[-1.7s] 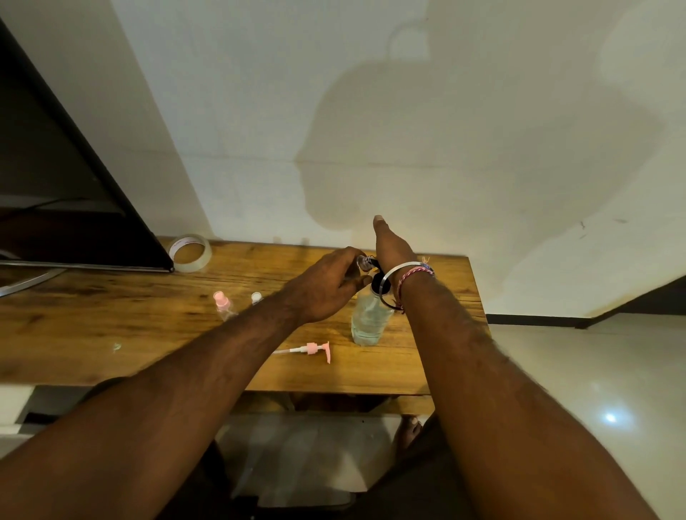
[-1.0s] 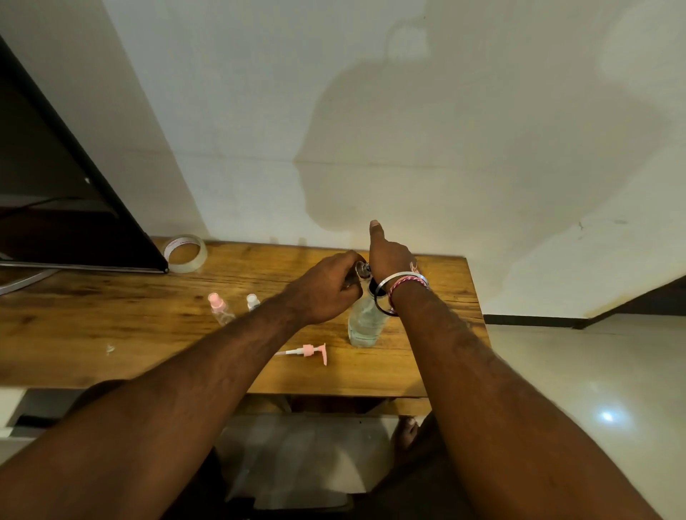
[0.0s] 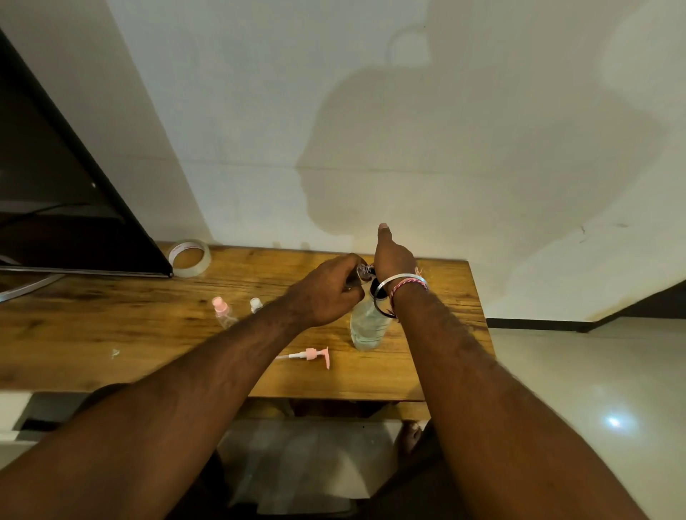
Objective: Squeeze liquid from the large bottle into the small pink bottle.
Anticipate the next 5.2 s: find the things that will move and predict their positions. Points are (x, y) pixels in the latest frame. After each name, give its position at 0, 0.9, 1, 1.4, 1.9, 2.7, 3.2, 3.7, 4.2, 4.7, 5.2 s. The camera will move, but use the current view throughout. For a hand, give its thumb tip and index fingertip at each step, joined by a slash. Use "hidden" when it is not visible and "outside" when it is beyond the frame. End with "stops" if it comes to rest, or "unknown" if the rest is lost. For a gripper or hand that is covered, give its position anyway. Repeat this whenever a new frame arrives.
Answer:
right hand: (388, 223)/(372, 266) (381, 218)/(365, 254) (381, 218)/(366, 257) (384, 220)/(370, 269) (380, 214)/(363, 249) (388, 220)/(370, 266) (381, 213)/(359, 253) (382, 218)/(364, 256) (387, 220)/(371, 267) (377, 213)/(365, 248) (386, 223)/(370, 265)

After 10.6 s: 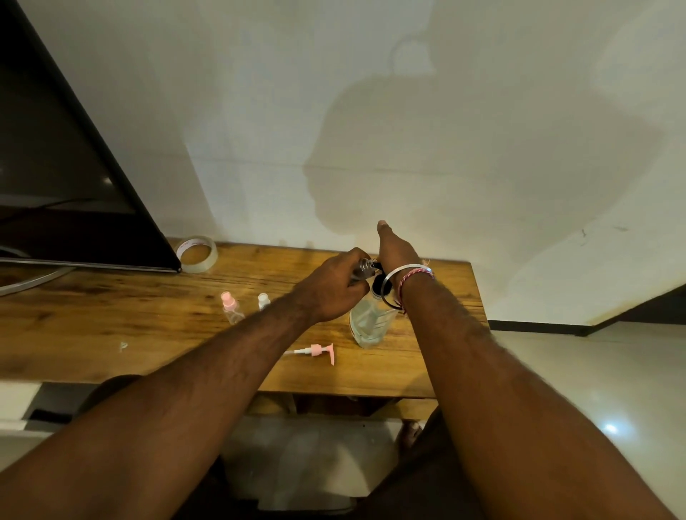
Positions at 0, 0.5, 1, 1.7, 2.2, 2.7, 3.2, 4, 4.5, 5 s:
right hand: (385, 219)/(374, 252) (386, 223)/(375, 266) (377, 214)/(371, 243) (383, 223)/(374, 264) (378, 222)/(372, 248) (385, 225)/(376, 264) (386, 219)/(375, 256) (386, 222)/(376, 266) (381, 213)/(370, 248) (386, 222)/(375, 250)

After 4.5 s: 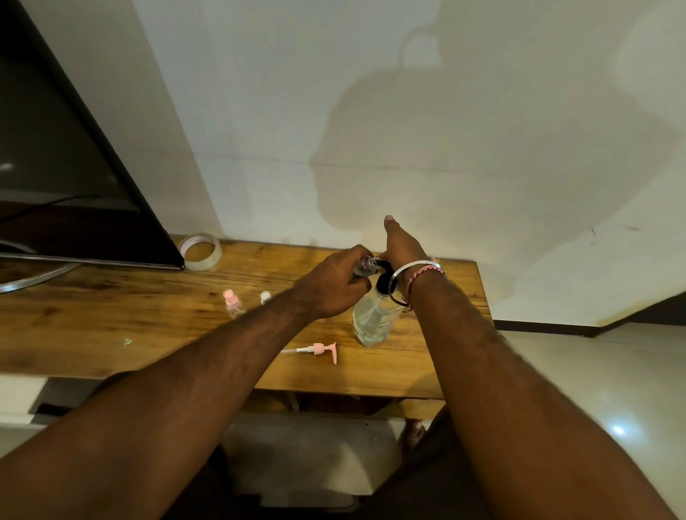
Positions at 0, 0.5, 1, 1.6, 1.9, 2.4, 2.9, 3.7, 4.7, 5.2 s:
right hand: (384, 212)/(373, 247) (389, 221)/(379, 249) (388, 225)/(379, 268) (383, 217)/(376, 251) (390, 222)/(379, 256) (388, 224)/(379, 264) (383, 217)/(377, 245) (389, 220)/(378, 260) (387, 224)/(379, 265) (384, 220)/(375, 256)

